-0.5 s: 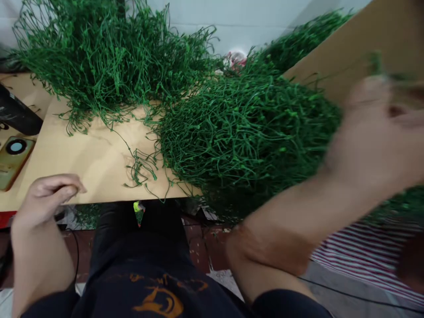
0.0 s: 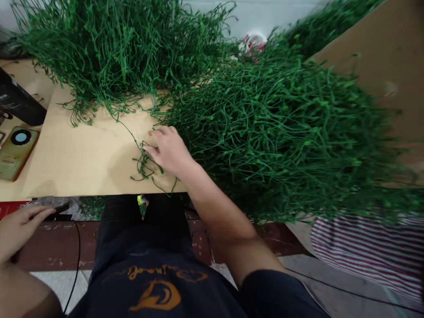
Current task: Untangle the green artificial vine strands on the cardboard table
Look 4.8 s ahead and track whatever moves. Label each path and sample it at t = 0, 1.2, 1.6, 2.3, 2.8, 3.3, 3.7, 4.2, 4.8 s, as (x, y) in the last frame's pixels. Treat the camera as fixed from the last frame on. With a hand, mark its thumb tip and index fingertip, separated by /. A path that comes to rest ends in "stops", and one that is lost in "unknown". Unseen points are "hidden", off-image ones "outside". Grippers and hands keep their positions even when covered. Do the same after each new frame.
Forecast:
tangled bunch of green vine strands: (146, 162) (144, 153) (140, 155) (143, 142) (142, 133) (139, 134) (141, 126) (139, 131) (139, 128)
green vine sprig: hidden hidden hidden (135, 145) (124, 131) (250, 137) hidden hidden hidden
left hand: (53, 209)/(54, 210) (140, 148)/(135, 159) (144, 153)/(138, 153) (139, 149)/(138, 162) (119, 132)/(122, 142) (245, 146)/(239, 153) (157, 119)/(154, 110) (127, 111)/(143, 127) (133, 114)/(144, 127)
right hand: (145, 146)/(148, 138) (132, 121)/(141, 135) (125, 132)/(142, 145) (135, 119)/(137, 125) (139, 111)/(142, 118) (134, 114)/(137, 119) (136, 109)/(140, 116) (136, 106)/(141, 109) (135, 107)/(139, 111)

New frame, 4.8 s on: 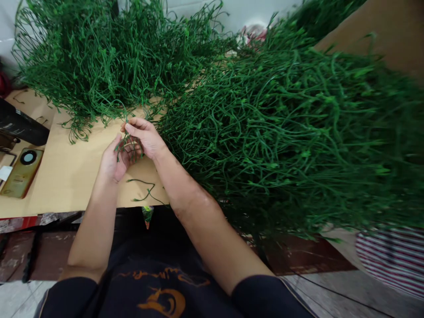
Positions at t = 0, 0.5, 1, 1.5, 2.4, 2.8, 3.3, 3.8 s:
tangled bunch of green vine strands: (129, 143) (130, 145) (136, 142) (131, 133) (112, 146) (120, 144) (126, 145) (119, 147)
green vine sprig: hidden hidden (136, 151) (237, 154) hidden hidden hidden hidden
left hand: (121, 131)/(133, 141) (136, 139)/(131, 147) (149, 151)/(144, 165) (248, 176)/(235, 160) (115, 144)/(113, 148) (120, 149)/(121, 156) (127, 157)/(135, 151) (108, 138)/(115, 137)
right hand: (121, 124)/(126, 127) (119, 126)/(124, 129) (132, 123)/(136, 129) (122, 131)/(122, 134) (111, 145)/(120, 148) (119, 136)/(132, 138) (122, 140)/(130, 143) (119, 137)/(125, 141)

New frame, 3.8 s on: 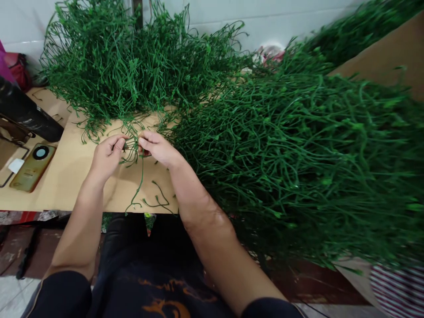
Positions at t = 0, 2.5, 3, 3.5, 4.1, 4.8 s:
tangled bunch of green vine strands: (133, 150) (127, 168) (126, 158) (128, 157) (131, 154) (132, 159)
left hand: (124, 140)/(129, 139) (121, 174)/(113, 184) (113, 167)/(113, 173) (149, 140)/(151, 137) (121, 136)/(122, 144) (127, 144)/(123, 159)
right hand: (134, 140)/(140, 145) (119, 154)/(130, 158) (123, 142)/(130, 149) unknown

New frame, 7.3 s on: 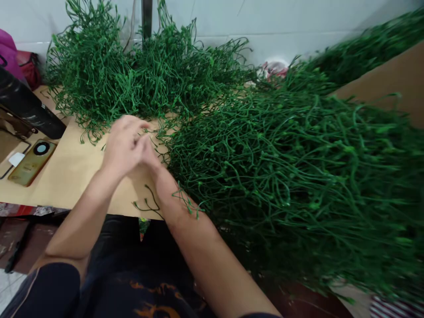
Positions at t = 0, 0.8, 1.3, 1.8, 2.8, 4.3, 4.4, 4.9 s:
tangled bunch of green vine strands: hidden (125, 159) (127, 168) (132, 163) (133, 164) (130, 172) (131, 173) (139, 165)
left hand: (148, 136)/(147, 132) (117, 139)/(115, 147) (117, 151)/(114, 158) (113, 147)/(117, 149) (124, 151)/(122, 160) (126, 161)/(123, 169) (129, 163)/(125, 171) (146, 191)/(141, 200)

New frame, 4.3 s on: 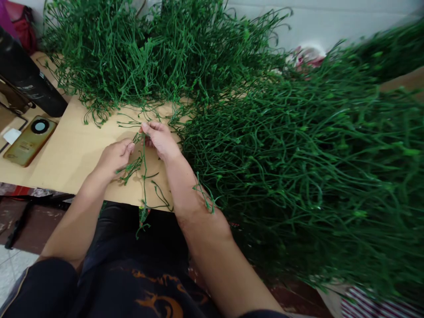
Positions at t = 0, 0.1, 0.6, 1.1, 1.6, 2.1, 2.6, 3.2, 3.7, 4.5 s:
tangled bunch of green vine strands: (138, 159) (139, 160) (147, 152) (134, 149) (134, 150) (127, 152) (132, 158) (134, 165) (134, 160) (140, 164)
left hand: (133, 146)/(129, 155) (138, 149)/(133, 158) (157, 180)/(151, 190) (134, 137)/(133, 147) (133, 136)/(131, 145) (117, 123)/(117, 131) (96, 108)/(99, 113) (132, 118)/(127, 118) (124, 129)/(124, 132) (124, 118)/(125, 127)
right hand: (138, 122)/(142, 131) (141, 121)/(143, 130) (151, 115)/(152, 123) (137, 122)/(142, 127) (125, 125)/(133, 132) (123, 131)/(132, 135) (122, 140)/(131, 143) (125, 139)/(133, 145) (128, 133)/(135, 138) (128, 132)/(135, 138)

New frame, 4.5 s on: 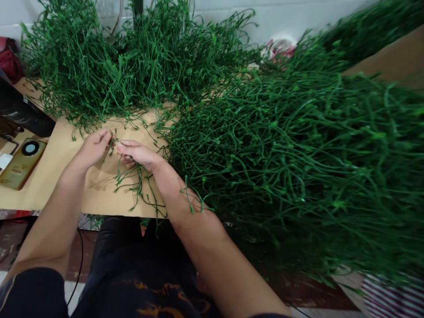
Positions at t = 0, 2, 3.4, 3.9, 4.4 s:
tangled bunch of green vine strands: (131, 174) (129, 165) (125, 157) (120, 160) hidden
left hand: (111, 131)/(112, 140) (164, 133)/(164, 136) (126, 139)/(127, 137) (103, 118)/(100, 123) (138, 136)/(141, 127)
right hand: (114, 145)/(122, 151) (134, 127)/(117, 143) (124, 122)/(123, 143) (115, 134)/(117, 145) unknown

